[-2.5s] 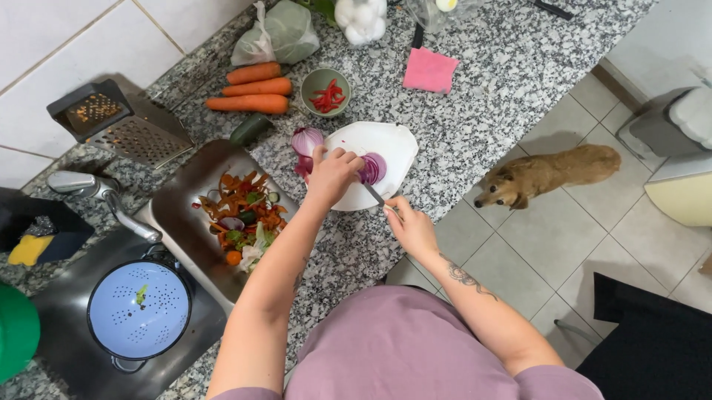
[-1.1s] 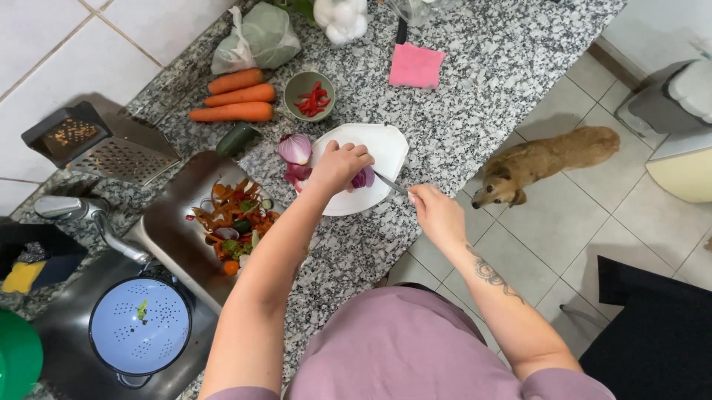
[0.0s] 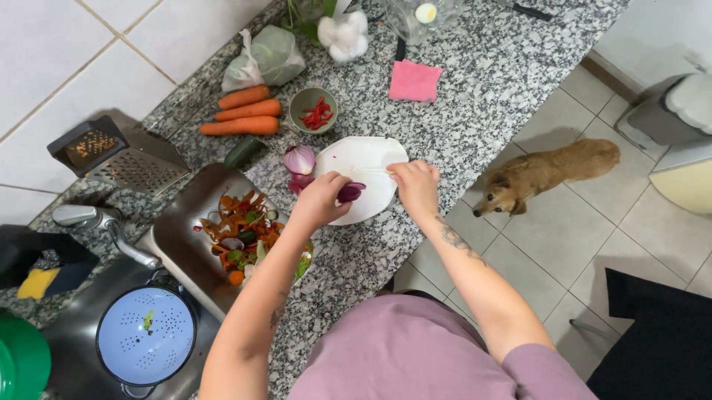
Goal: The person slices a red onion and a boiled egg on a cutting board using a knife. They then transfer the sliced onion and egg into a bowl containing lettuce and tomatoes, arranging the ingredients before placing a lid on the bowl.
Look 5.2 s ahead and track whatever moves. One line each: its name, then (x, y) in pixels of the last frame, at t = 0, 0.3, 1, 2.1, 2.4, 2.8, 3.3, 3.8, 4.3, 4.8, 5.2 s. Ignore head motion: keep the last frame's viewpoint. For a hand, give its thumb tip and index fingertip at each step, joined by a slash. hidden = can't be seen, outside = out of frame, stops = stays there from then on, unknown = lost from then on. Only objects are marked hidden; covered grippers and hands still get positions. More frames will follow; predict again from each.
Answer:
sliced red onion: (349, 192) (315, 226) (454, 336) outside outside outside outside outside outside outside outside
knife with a pale handle: (385, 170) (379, 168) (409, 209) hidden hidden hidden hidden hidden hidden hidden hidden
left hand: (347, 204)/(350, 183) (330, 239)/(315, 218) (449, 356)/(453, 329) outside outside outside outside outside outside outside outside
right hand: (391, 174)/(387, 168) (387, 184)/(382, 166) outside outside outside outside outside outside outside outside outside

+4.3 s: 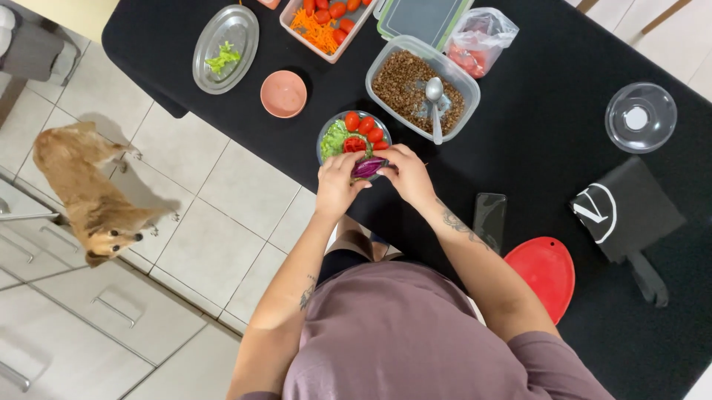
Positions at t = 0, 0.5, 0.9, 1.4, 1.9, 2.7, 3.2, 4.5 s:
left hand: (366, 185)/(363, 153) (352, 182)/(348, 162) (351, 185)/(343, 171) (353, 182)/(348, 163) (356, 179)/(354, 167) (351, 189)/(339, 169) (350, 187)/(337, 172) (350, 172)/(348, 161)
right hand: (379, 170)/(375, 152) (375, 169)/(370, 157) (375, 170)/(370, 159) (373, 171)/(370, 164) (374, 170)/(370, 164) (362, 183)/(356, 165) (363, 179)/(358, 159) (361, 181)/(357, 173)

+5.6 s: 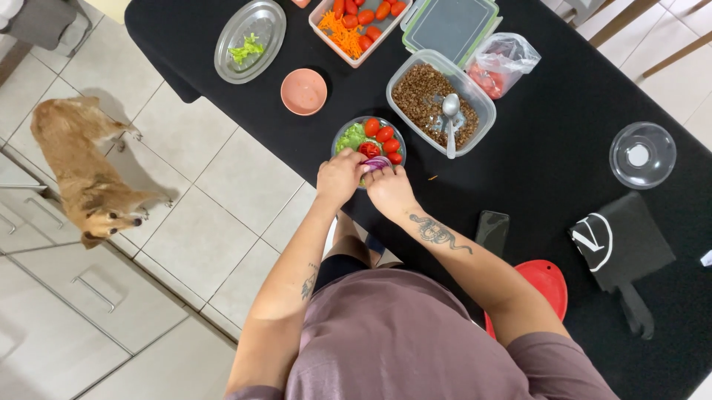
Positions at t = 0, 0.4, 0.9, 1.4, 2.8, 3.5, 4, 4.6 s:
sliced red onion: (375, 164) (378, 165) (376, 164) (376, 164) (377, 167) (382, 173) stops
left hand: (367, 168)/(366, 161) (366, 167)/(366, 160) (367, 167)/(366, 160) (366, 168)/(366, 160) (368, 170)/(367, 161) (369, 184)/(371, 173) (378, 187)/(378, 175) (378, 166)/(375, 163)
right hand: (370, 180)/(370, 178) (374, 192)/(373, 181) (377, 187)/(374, 180) (380, 188)/(371, 178) (383, 181)/(382, 169) (436, 170)/(434, 167) (441, 176)/(438, 172) (434, 177)/(431, 172)

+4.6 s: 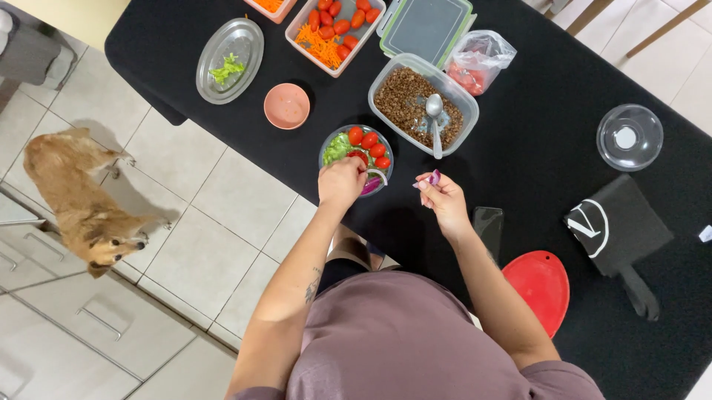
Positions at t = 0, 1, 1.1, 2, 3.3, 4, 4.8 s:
left hand: (365, 174)/(362, 172) (352, 185)/(354, 182) (352, 184)/(356, 183) (366, 184)/(358, 166) (358, 182)/(363, 175) (358, 183)/(362, 178) (357, 198)/(360, 180)
right hand: (420, 182)/(416, 177) (414, 182)/(410, 178) (413, 182)/(409, 178) (364, 163)/(368, 162) (374, 174)/(374, 172) (382, 185)/(382, 180) (377, 192)/(380, 185)

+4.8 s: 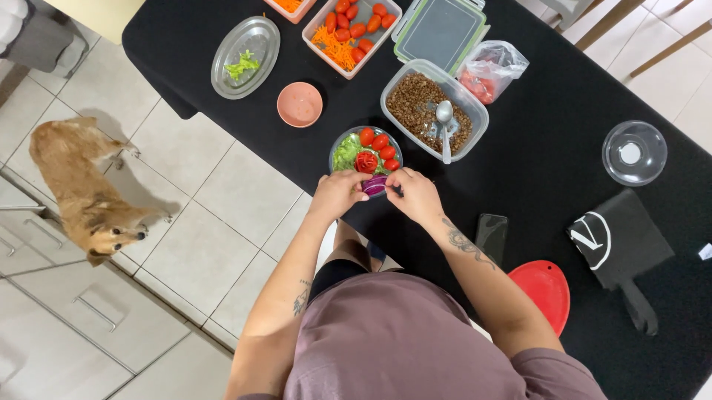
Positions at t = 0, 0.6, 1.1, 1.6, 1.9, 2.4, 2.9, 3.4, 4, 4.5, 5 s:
left hand: (366, 197)/(371, 179) (363, 200)/(365, 189) (363, 195)/(365, 187) (355, 184)/(351, 161) (349, 177)/(355, 151) (356, 172)/(361, 151) (373, 191)/(371, 173) (310, 194)/(305, 183) (282, 280)/(284, 281) (419, 347)/(417, 345) outside
right hand: (387, 192)/(390, 185) (390, 183)/(390, 181) (389, 183)/(387, 181) (407, 166)/(400, 153) (401, 160)/(396, 151) (406, 164)/(401, 150) (384, 184)/(384, 167) (415, 190)/(419, 187) (394, 260)/(387, 249) outside outside

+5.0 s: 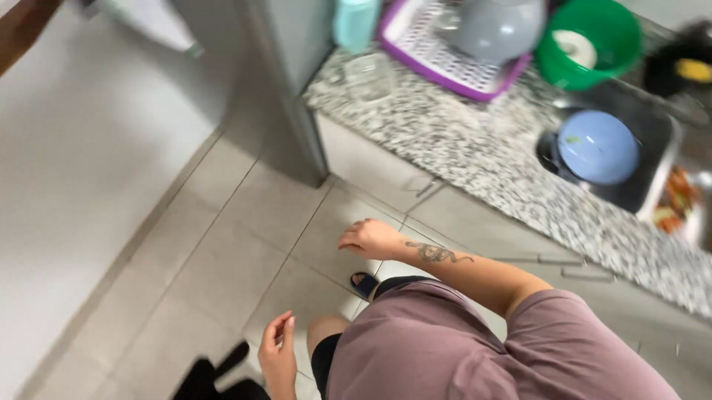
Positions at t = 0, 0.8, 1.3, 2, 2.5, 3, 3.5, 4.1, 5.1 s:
right hand: (345, 246)/(341, 247) (300, 192)/(306, 198) (295, 222)/(297, 221) (508, 389)/(505, 382) outside outside outside outside outside

